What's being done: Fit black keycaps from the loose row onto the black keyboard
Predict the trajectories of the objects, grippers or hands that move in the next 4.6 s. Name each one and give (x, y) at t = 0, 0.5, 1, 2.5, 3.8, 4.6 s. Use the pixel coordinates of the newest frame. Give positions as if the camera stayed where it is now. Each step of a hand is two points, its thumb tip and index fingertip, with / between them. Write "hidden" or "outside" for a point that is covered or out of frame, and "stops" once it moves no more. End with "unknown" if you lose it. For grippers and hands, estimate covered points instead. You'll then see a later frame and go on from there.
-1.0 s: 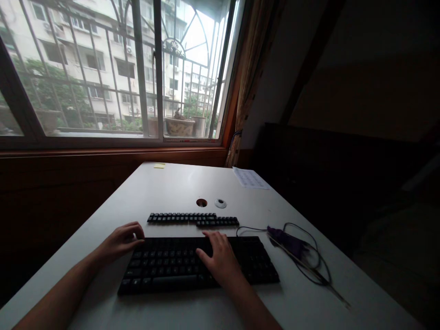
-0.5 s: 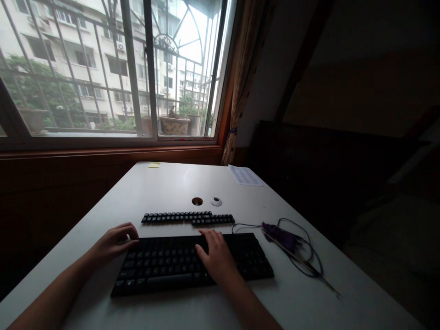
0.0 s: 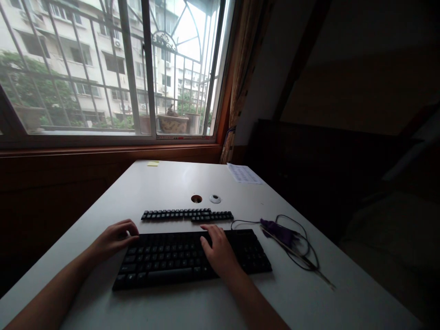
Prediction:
black keycap: (194, 218) (194, 218) (194, 218) (191, 222) (190, 228) (190, 229)
right hand: (204, 238)/(199, 228) (209, 236)/(201, 229) (208, 222)/(199, 219) (198, 226)/(189, 222) (193, 229)/(188, 228) (191, 229)/(186, 230)

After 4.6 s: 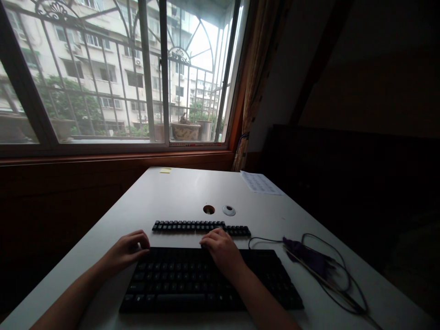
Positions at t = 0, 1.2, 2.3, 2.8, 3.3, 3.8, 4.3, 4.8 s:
black keycap: (203, 245) (203, 245) (205, 245) (206, 246) (206, 245) (211, 260) (212, 261) (209, 266)
right hand: (204, 245)/(199, 245) (209, 241)/(202, 242) (208, 245)/(203, 243) (208, 246)/(205, 246) (208, 245)/(206, 246) (220, 256)/(209, 260) (220, 264)/(209, 264) (215, 267)/(206, 269)

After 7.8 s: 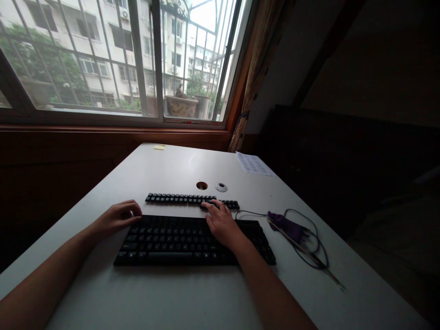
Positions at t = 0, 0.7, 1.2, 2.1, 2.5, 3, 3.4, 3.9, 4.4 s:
black keycap: (202, 205) (199, 211) (198, 209) (200, 211) (199, 212) (201, 212) (207, 225) stops
right hand: (208, 215)/(201, 204) (207, 217)/(197, 211) (207, 219)/(196, 214) (207, 220)/(196, 216) (207, 220)/(195, 215) (206, 219)/(197, 217) (209, 229)/(207, 230) (210, 231)/(206, 233) (210, 232)/(204, 230)

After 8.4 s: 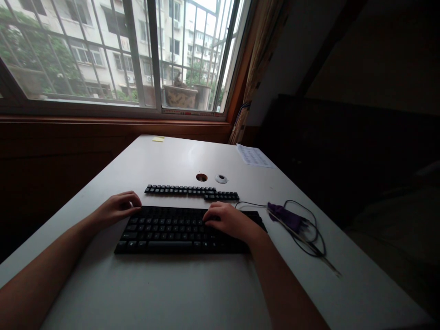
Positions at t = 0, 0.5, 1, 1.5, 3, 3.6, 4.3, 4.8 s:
right hand: (206, 223)/(203, 223) (207, 219)/(204, 210) (202, 221)/(200, 207) (203, 221)/(200, 206) (203, 219)/(199, 207) (204, 222)/(199, 205) (211, 203)/(206, 195) (208, 204)/(201, 199)

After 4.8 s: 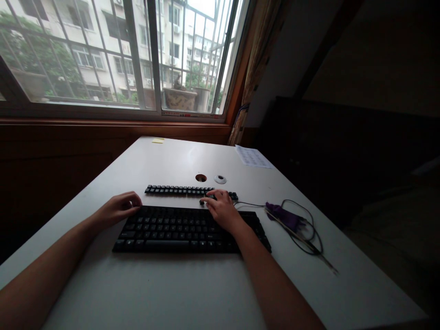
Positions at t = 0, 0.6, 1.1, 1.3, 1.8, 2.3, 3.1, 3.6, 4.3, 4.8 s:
black keycap: (202, 203) (202, 203) (203, 204) (204, 202) (210, 217) (210, 218) (209, 220) (209, 214) hidden hidden
right hand: (207, 204)/(201, 200) (205, 205)/(200, 203) (204, 205)/(201, 204) (206, 205)/(204, 203) (210, 222)/(208, 221) (210, 222)/(208, 222) (210, 225)/(208, 223) (209, 217)/(207, 214) (206, 222)/(203, 210) (207, 222)/(203, 210)

